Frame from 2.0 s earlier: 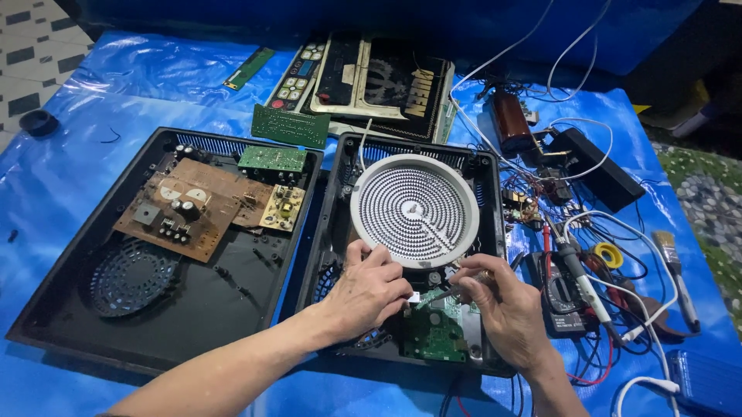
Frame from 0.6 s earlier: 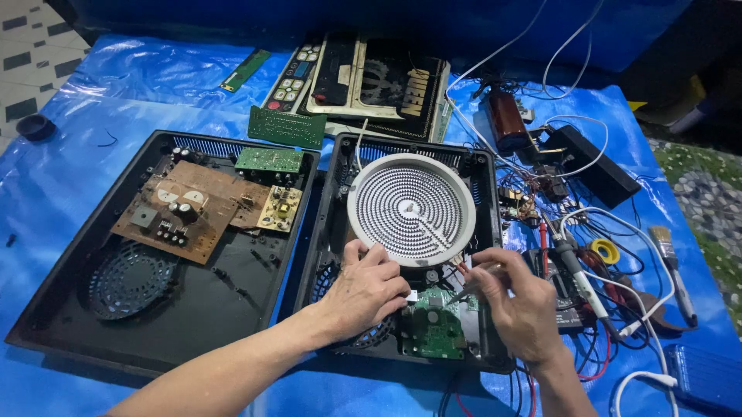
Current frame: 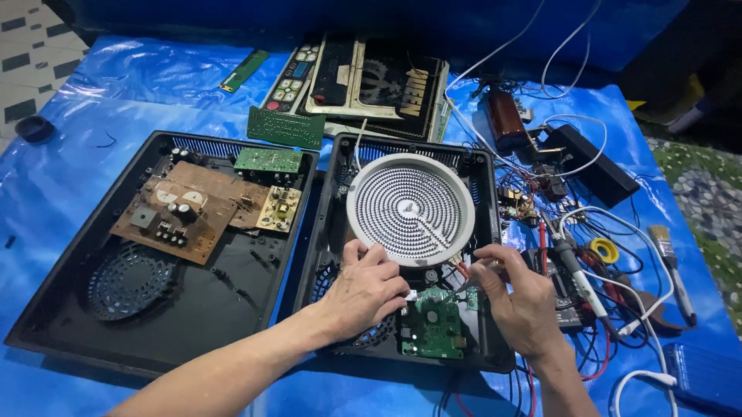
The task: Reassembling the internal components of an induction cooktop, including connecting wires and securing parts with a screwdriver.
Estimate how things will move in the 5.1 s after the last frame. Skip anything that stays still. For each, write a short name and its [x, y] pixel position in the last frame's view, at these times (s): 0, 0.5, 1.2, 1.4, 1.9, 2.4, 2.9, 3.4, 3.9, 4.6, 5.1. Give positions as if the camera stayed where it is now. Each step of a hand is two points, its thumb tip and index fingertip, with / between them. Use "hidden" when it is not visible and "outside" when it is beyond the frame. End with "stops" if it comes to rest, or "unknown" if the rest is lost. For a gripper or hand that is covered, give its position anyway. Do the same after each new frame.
left hand: [406, 302]/[401, 291] [405, 300]/[402, 291] [398, 298]/[400, 286] [404, 300]/[402, 289] [403, 302]/[402, 287] [398, 299]/[403, 286] [399, 300]/[402, 287] [404, 301]/[402, 286] [404, 301]/[403, 287] [394, 269]/[384, 259] [390, 267]/[384, 255]
right hand: [477, 272]/[477, 257] [465, 281]/[466, 249] [475, 282]/[460, 247] [470, 281]/[466, 247] [478, 276]/[478, 251] [468, 278]/[465, 254] [475, 275]/[473, 249] [474, 274]/[469, 251] [467, 279]/[465, 246] [468, 272]/[470, 241] [468, 267]/[477, 240]

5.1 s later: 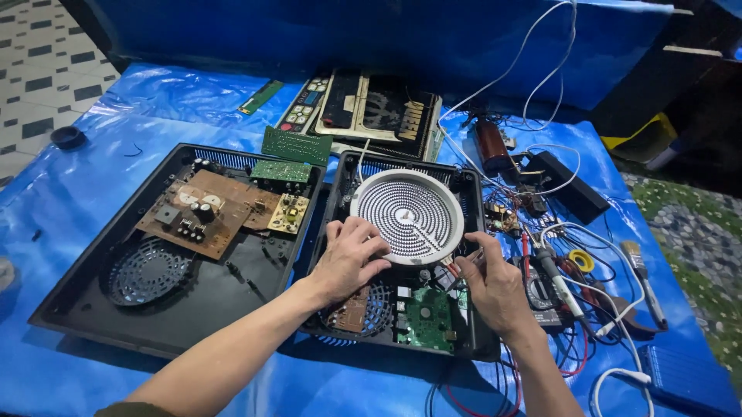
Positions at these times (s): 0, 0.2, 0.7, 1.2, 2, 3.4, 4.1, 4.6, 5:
slim metal tweezers: [466, 259] [470, 260] [509, 259] [506, 257] [499, 263] [484, 179] [432, 196] [438, 191] [442, 192]
left hand: [390, 264]/[384, 253] [390, 266]/[386, 253] [387, 268]/[386, 251] [387, 267]/[387, 252] [386, 268]/[386, 250] [382, 267]/[384, 249] [395, 254]/[386, 237] [411, 213]/[406, 209] [409, 215]/[405, 211]
right hand: [458, 262]/[466, 239] [461, 263]/[468, 238] [519, 239]/[537, 219] [516, 237]/[530, 217] [509, 246]/[514, 232] [497, 167]/[511, 148] [440, 190]/[446, 172] [442, 184]/[451, 167] [451, 180]/[461, 165]

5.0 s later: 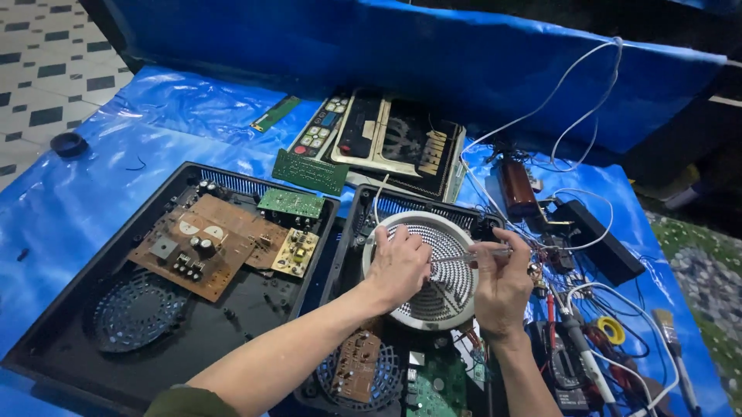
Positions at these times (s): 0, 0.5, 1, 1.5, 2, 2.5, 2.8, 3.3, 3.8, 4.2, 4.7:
left hand: [426, 266]/[422, 261] [426, 266]/[421, 260] [426, 267]/[419, 258] [425, 268]/[418, 261] [434, 253]/[426, 256] [428, 266]/[423, 263] stops

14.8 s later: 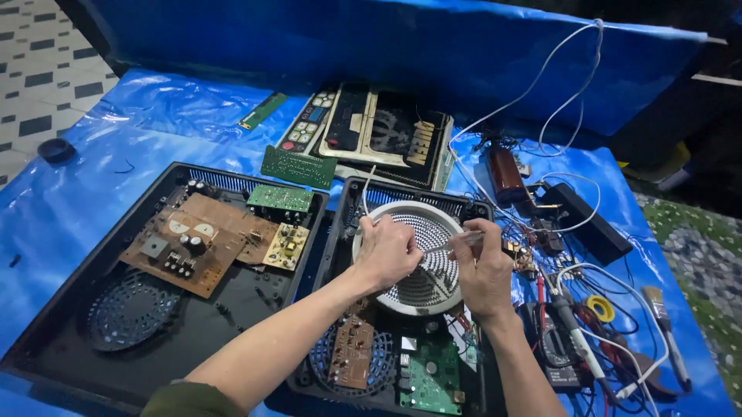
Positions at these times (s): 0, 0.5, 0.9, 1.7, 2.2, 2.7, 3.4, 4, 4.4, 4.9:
left hand: [414, 253]/[409, 256] [415, 253]/[409, 256] [414, 251]/[409, 255] [409, 242]/[408, 245] [410, 245]/[409, 249] [415, 248]/[410, 248] [381, 253]/[374, 225] [384, 253]/[377, 230] stops
right hand: [450, 238]/[463, 225] [449, 237]/[463, 225] [450, 238]/[466, 224] [459, 231]/[475, 216] [455, 231]/[472, 217] [455, 234]/[473, 219] [438, 241]/[448, 227] [438, 242]/[450, 234] [461, 232]/[469, 225] [459, 232]/[467, 225]

